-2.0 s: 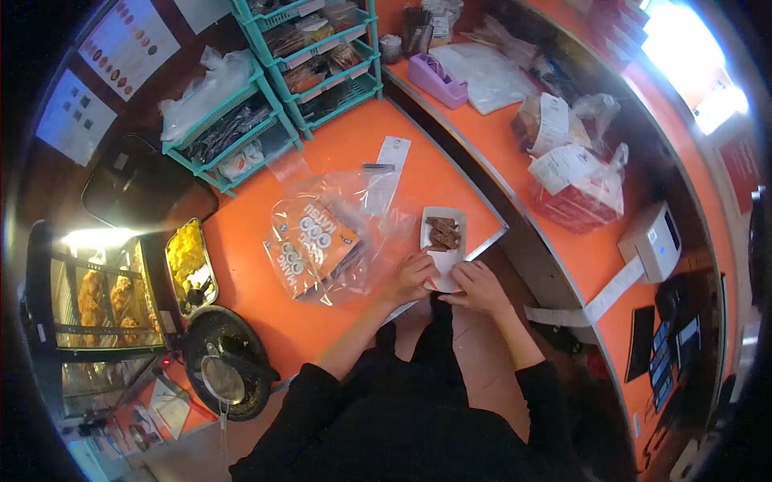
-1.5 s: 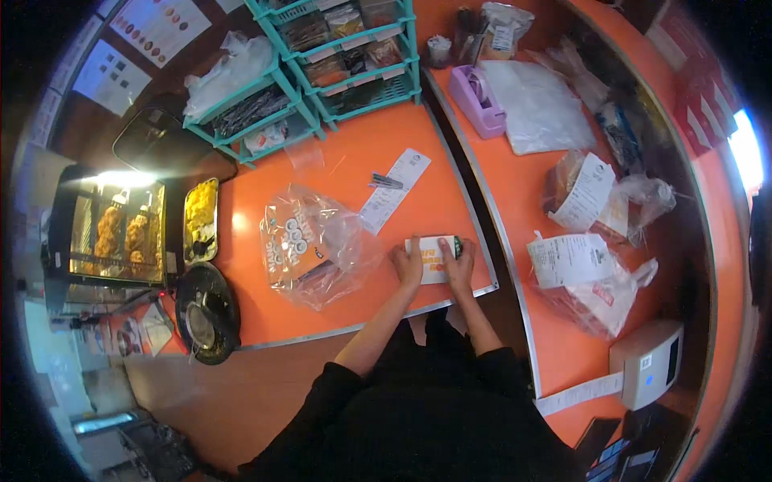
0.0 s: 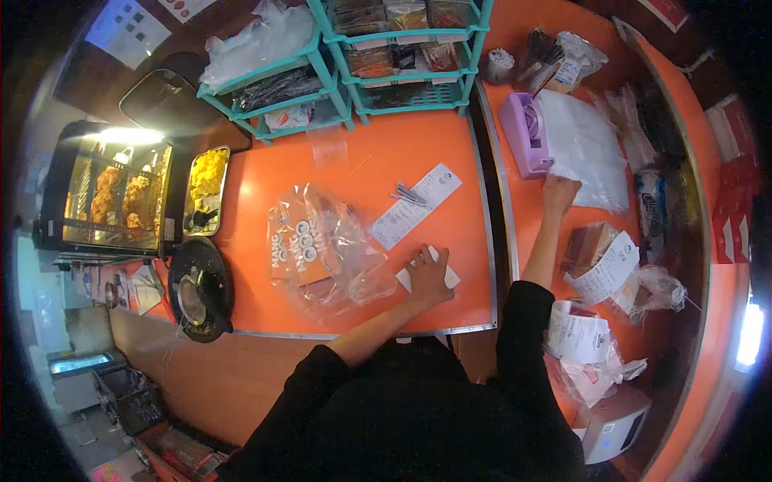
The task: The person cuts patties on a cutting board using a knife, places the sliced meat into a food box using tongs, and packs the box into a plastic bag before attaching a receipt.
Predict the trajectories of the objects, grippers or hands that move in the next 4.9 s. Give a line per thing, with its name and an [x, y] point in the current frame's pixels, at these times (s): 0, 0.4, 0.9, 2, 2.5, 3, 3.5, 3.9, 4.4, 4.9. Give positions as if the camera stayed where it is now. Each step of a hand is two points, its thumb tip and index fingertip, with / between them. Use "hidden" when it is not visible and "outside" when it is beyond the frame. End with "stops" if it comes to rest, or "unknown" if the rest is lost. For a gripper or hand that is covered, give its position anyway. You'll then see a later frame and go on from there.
small white food box: [427, 274] [437, 295] [411, 343] [264, 240] [284, 249] [282, 244] [281, 245] [280, 245] [255, 276] [288, 245]
clear plastic bag with orange boxes: [321, 251] [321, 251] [321, 251] [258, 266] [259, 267] [254, 264] [258, 262] [283, 249] [260, 277] [288, 248]
left hand: [446, 289]/[442, 250] [446, 309]/[447, 248] [436, 359]/[432, 307] [225, 331]/[216, 283] [188, 289]/[190, 239] [155, 272]/[176, 236] [158, 270]/[174, 237] [150, 263]/[167, 236] [164, 247]/[201, 252] [180, 309]/[178, 267]
right hand: [549, 176]/[551, 186] [454, 277]/[456, 283] [445, 317]/[426, 296] [275, 222]/[284, 226] [291, 235]/[318, 217] [293, 228]/[312, 207] [294, 230]/[317, 223] [293, 235]/[322, 225] [204, 290]/[195, 252] [268, 249]/[268, 229]

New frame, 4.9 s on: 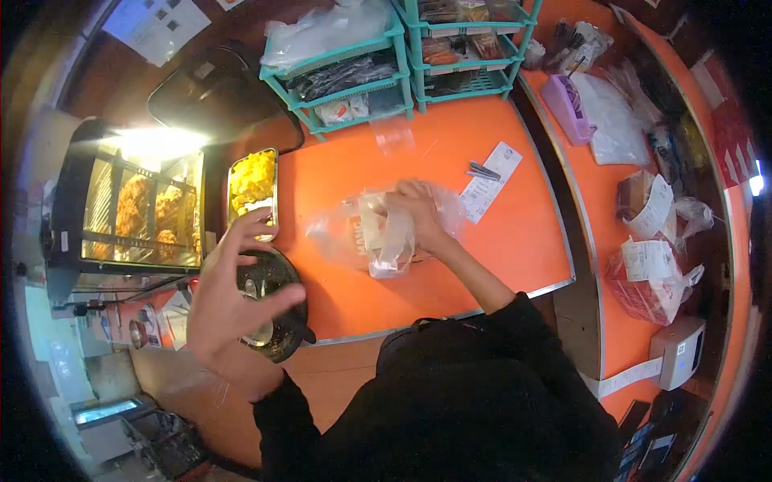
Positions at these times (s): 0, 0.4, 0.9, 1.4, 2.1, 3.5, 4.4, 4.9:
small white food box: [384, 229] [367, 230] [339, 232] [298, 236] hidden [373, 254] [366, 243] [361, 244]
clear plastic bag with orange boxes: [386, 231] [387, 225] [404, 209] [388, 199] [388, 242] [404, 224] [401, 220] [398, 223]
left hand: [318, 293]/[301, 242] [387, 250]/[375, 222] [388, 221]/[374, 213] [274, 142]/[295, 152] [304, 257]/[295, 234] [371, 251]/[362, 237] [353, 253]/[346, 255] [354, 272]/[342, 277]
right hand: [384, 225]/[383, 203] [370, 224]/[359, 211] [389, 222]/[384, 190] [421, 213]/[444, 167] [405, 264]/[397, 274] [378, 249]/[379, 241] [371, 225]/[373, 221] [373, 233]/[375, 230]

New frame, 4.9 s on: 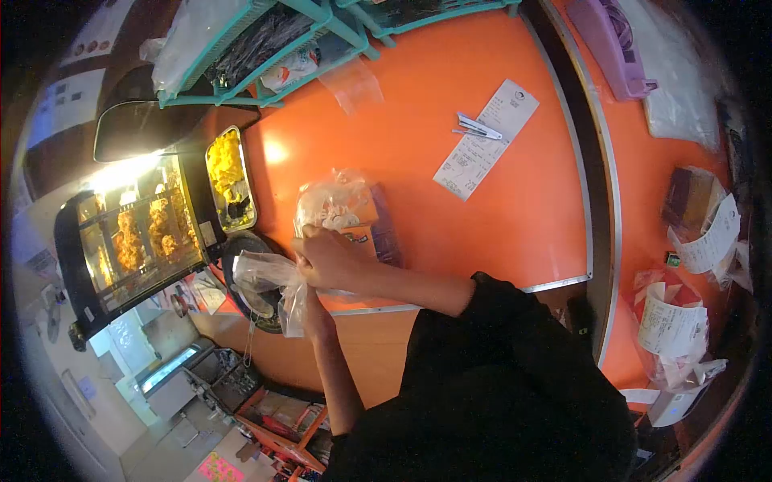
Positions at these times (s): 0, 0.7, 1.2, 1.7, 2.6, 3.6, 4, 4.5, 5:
small white food box: [326, 235] [334, 268] [328, 266] [277, 322] [272, 280] [274, 283] [278, 279] [313, 269] [178, 413]
clear plastic bag with orange boxes: [344, 231] [335, 247] [332, 272] [280, 326] [271, 281] [277, 287] [277, 276] [320, 272] [289, 366]
left hand: [312, 279]/[307, 278] [308, 271]/[304, 262] [310, 257]/[297, 251] [325, 351]/[295, 343] [262, 329]/[239, 309] [324, 291]/[324, 270] [333, 276]/[333, 263] [299, 252]/[295, 235] [119, 381]/[136, 345]
right hand: [306, 263]/[309, 255] [306, 263]/[310, 254] [384, 190]/[383, 182] [327, 291]/[315, 260] [270, 329]/[271, 292] [232, 349]/[243, 343] [292, 365]/[276, 348] [411, 302]/[396, 288] [355, 355]/[340, 313]

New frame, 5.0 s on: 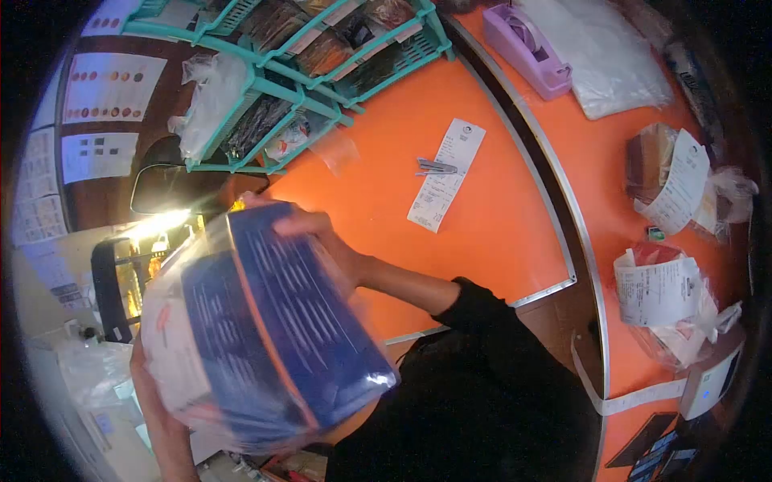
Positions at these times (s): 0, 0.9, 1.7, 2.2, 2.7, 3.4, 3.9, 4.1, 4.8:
small white food box: [176, 343] [318, 289] [311, 286] [299, 292] [303, 290] stops
clear plastic bag with orange boxes: [259, 328] [340, 280] [325, 283] [316, 292] stops
left hand: [141, 329]/[160, 313] [289, 282]/[283, 286] [291, 283]/[294, 292] [284, 290]/[285, 294] [289, 287]/[284, 283] [286, 290]/[282, 285] [286, 291]/[287, 287] [286, 293]/[287, 288] [293, 289]/[292, 289]
right hand: [306, 325]/[276, 266] [389, 219]/[385, 211] [374, 220]/[371, 213] [289, 297]/[295, 293] [296, 301]/[295, 294] [287, 281]/[287, 277] [291, 285]/[291, 280] [288, 287]/[291, 283] [296, 286]/[295, 279]

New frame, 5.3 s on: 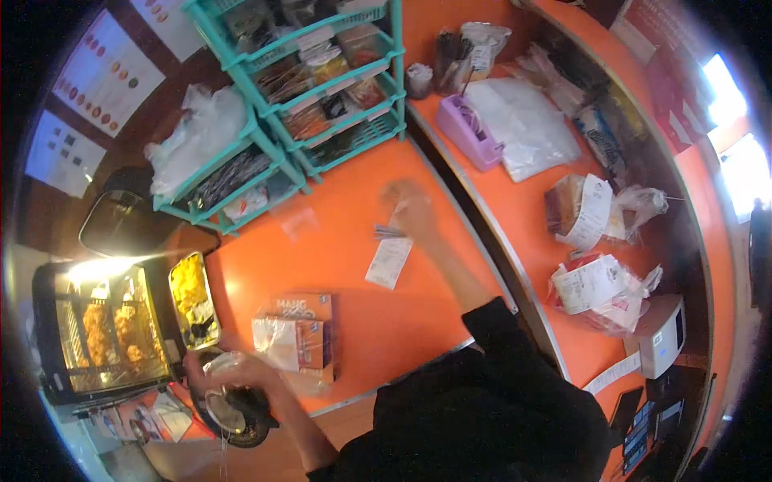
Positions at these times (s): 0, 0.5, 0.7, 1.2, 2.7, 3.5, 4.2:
clear plastic bag with orange boxes: [293, 343] [293, 343] [293, 343] [293, 343] [291, 363] [301, 344] [291, 358]
white paper receipt: [391, 255] [391, 255] [391, 255] [391, 255] [294, 359] [289, 340] [293, 364]
small metal stapler: [388, 231] [377, 231] [358, 227] [351, 233] stops
strip of clear tape: hidden hidden [510, 153] [525, 189] hidden hidden hidden
left hand: [238, 323]/[217, 325] [375, 240]/[378, 227] [366, 229]/[365, 217] [506, 153]/[505, 158] [281, 400]/[283, 391] [253, 364]/[248, 358] [234, 380]/[238, 367]
right hand: [381, 205]/[383, 200] [479, 133]/[486, 145] [519, 144]/[520, 151] [539, 207]/[537, 215] [286, 346]/[278, 336] [327, 293]/[329, 282] [228, 363]/[242, 357]

